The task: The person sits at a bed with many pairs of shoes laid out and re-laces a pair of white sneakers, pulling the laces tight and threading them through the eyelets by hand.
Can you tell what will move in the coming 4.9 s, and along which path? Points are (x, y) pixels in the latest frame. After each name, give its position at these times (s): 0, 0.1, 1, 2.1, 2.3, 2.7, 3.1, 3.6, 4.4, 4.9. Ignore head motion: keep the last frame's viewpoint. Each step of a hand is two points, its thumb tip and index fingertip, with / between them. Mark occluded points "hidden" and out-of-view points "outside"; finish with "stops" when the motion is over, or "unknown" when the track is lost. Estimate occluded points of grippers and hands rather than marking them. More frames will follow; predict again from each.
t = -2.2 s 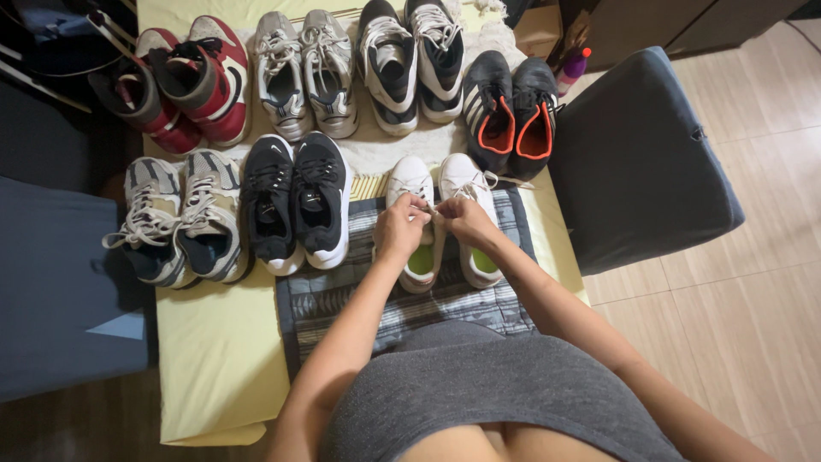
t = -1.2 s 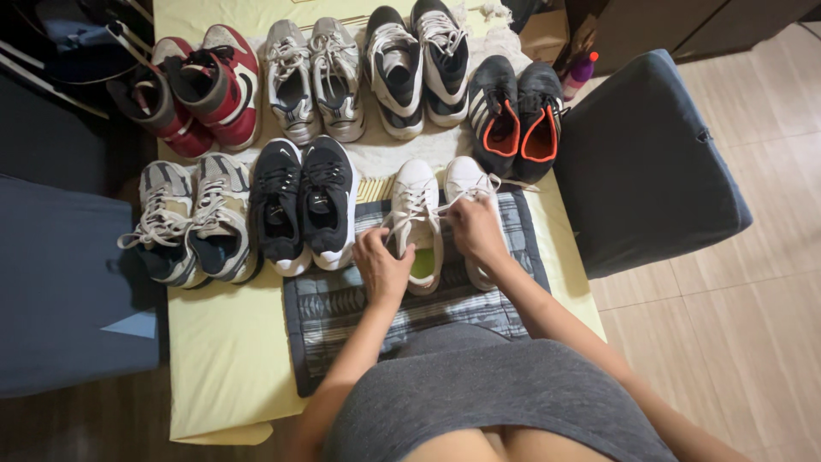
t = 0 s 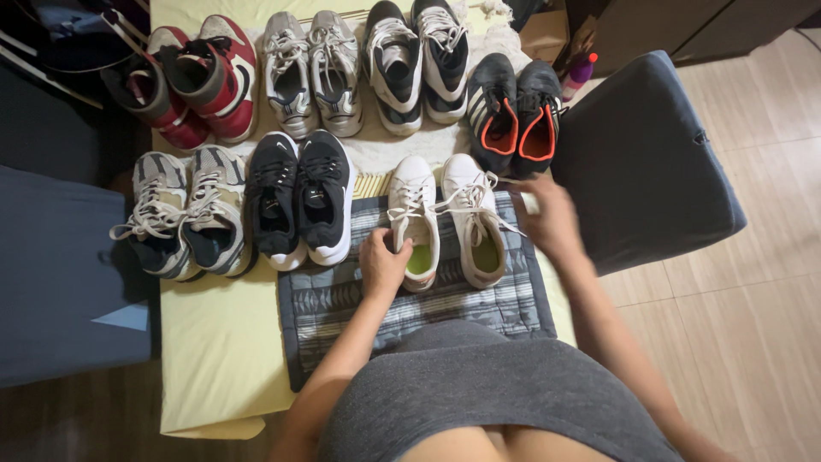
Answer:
left hand: (410, 242)/(389, 233) (410, 242)/(389, 232) (409, 242)/(390, 232) (406, 223)/(404, 211) (404, 222)/(402, 210) (399, 223)/(399, 209) (396, 223)/(400, 208) (393, 227)/(397, 206) (398, 224)/(401, 207) (411, 220)/(415, 213)
right hand: (516, 199)/(517, 187) (464, 213)/(462, 196) (421, 213)/(417, 207) (433, 218)/(435, 206) (426, 213)/(432, 206) (432, 205)/(432, 203) (429, 205)/(433, 197) (431, 208)/(440, 212) (476, 203)/(479, 192) (430, 216)/(431, 212)

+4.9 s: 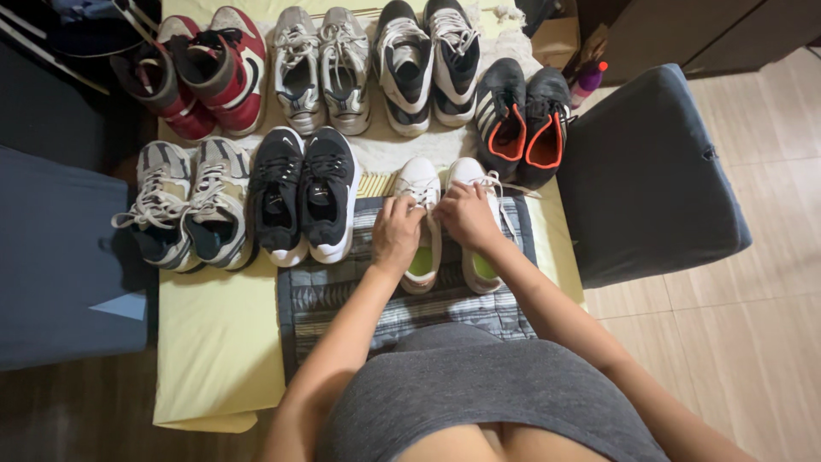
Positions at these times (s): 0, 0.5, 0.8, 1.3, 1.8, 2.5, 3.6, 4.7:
left hand: (419, 220)/(423, 214) (422, 220)/(421, 215) (413, 232)/(401, 212) (407, 238)/(397, 223) (407, 239)/(396, 224) (410, 230)/(399, 221) (395, 218)/(398, 215) (396, 219)/(398, 215)
right hand: (438, 217)/(438, 213) (437, 217)/(442, 215) (449, 224)/(460, 220) (437, 217)/(446, 213) (533, 126)/(516, 144) (473, 173)/(461, 157) (410, 216)/(413, 211) (408, 215)/(413, 212)

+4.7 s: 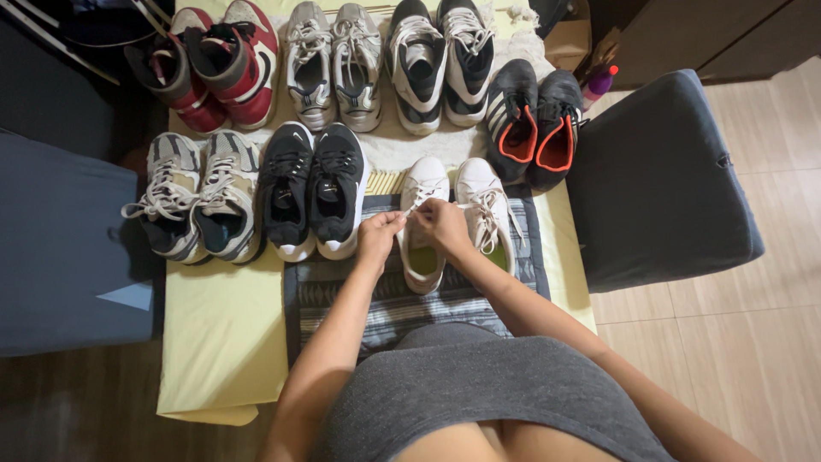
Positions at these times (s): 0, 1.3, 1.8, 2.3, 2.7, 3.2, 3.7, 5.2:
white shoelace: (416, 207) (406, 210) (380, 209) (363, 209) (373, 222) (409, 209) (409, 202) (406, 214)
left hand: (403, 218)/(405, 215) (386, 206)/(388, 211) (318, 199)/(322, 200) (267, 202)/(269, 201) (290, 199)/(293, 200) (402, 220)/(396, 218) (401, 224)/(400, 218) (379, 224)/(374, 216)
right hand: (415, 215)/(420, 212) (415, 212)/(420, 210) (417, 215)/(424, 212) (424, 213)/(427, 209) (423, 207)/(426, 204) (409, 204)/(412, 204) (411, 204)/(405, 194) (431, 223)/(433, 216)

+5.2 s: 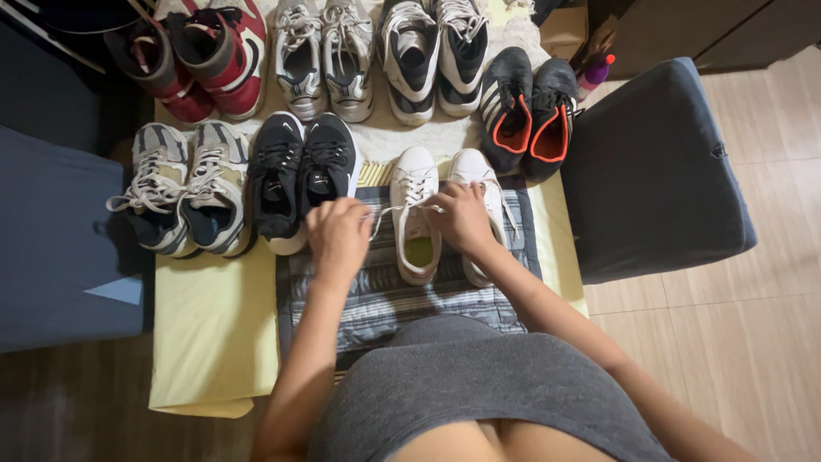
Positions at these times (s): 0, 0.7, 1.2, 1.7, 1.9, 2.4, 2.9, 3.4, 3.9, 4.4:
white shoelace: (402, 207) (408, 197) (409, 201) (409, 199) (404, 206) (407, 208) (401, 216) (368, 215) (365, 203) (418, 201)
left hand: (375, 216)/(370, 208) (401, 212)/(400, 207) (402, 207)/(394, 211) (400, 211)/(396, 212) (397, 211)/(400, 220) (395, 209)/(393, 217) (374, 228)/(376, 235) (271, 226)/(278, 230) (263, 185)/(266, 165) (404, 206)/(405, 201)
right hand: (427, 216)/(430, 208) (415, 210)/(415, 202) (416, 214)/(417, 208) (419, 214)/(417, 207) (416, 216)/(414, 207) (424, 214)/(434, 197) (436, 221)/(451, 216) (433, 229)/(449, 221) (441, 219)/(449, 224) (447, 223)/(448, 216)

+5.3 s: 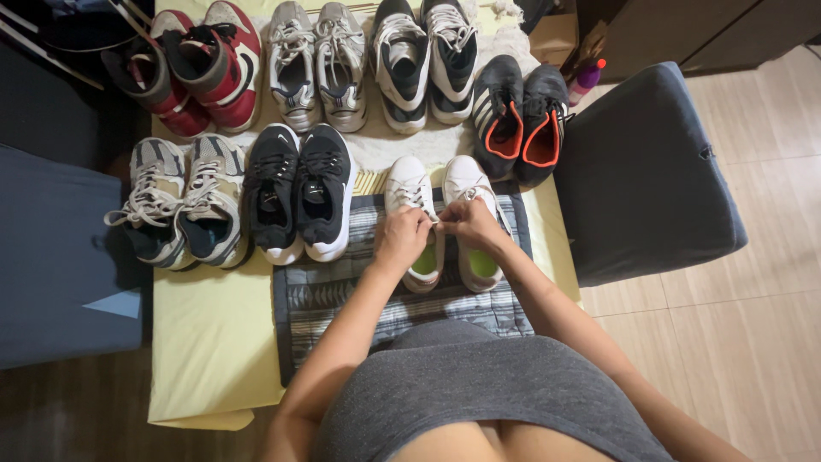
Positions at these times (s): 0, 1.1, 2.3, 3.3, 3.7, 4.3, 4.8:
white shoelace: (421, 210) (419, 207) (427, 216) (460, 218) (418, 211) (409, 208) (408, 206)
left hand: (430, 220)/(424, 223) (430, 220)/(423, 224) (410, 250)/(387, 233) (401, 231)/(396, 220) (414, 241)/(401, 226) (409, 245)/(401, 232) (407, 244)/(400, 233)
right hand: (439, 227)/(442, 220) (439, 226)/(445, 225) (502, 188)/(504, 190) (588, 208)/(585, 208) (437, 223)/(432, 206) (415, 227)/(414, 216) (415, 210)/(414, 210)

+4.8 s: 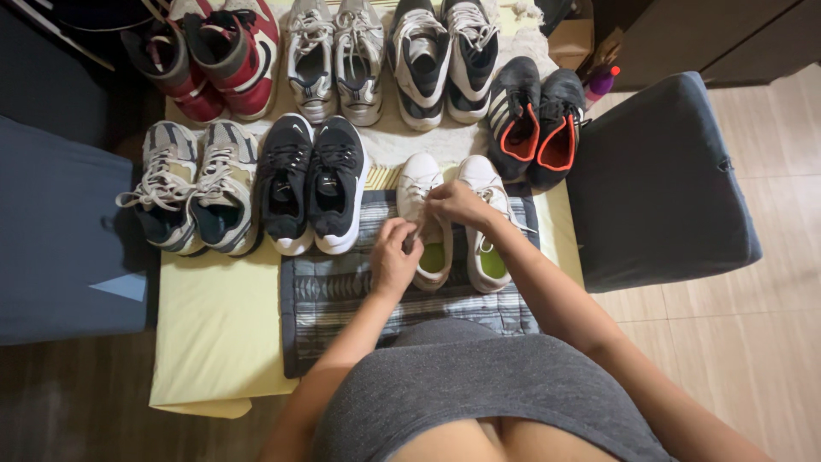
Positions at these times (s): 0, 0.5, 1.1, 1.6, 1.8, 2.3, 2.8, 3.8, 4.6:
white shoelace: (421, 201) (422, 200) (430, 201) (434, 204) (436, 200) (437, 199) (436, 204) (431, 209) (456, 212)
left hand: (419, 239)/(413, 227) (416, 213)/(417, 206) (422, 213)/(422, 211) (428, 220)/(430, 211) (439, 219)/(436, 210) (441, 217)/(437, 217) (433, 211)/(431, 210) (417, 222)/(408, 217) (414, 220)/(406, 217)
right hand: (428, 206)/(427, 205) (423, 204)/(429, 209) (439, 217)/(438, 209) (454, 224)/(452, 214) (451, 221)/(450, 213) (453, 217)/(453, 218) (459, 217)/(456, 218) (457, 217)/(456, 220) (528, 208)/(523, 216)

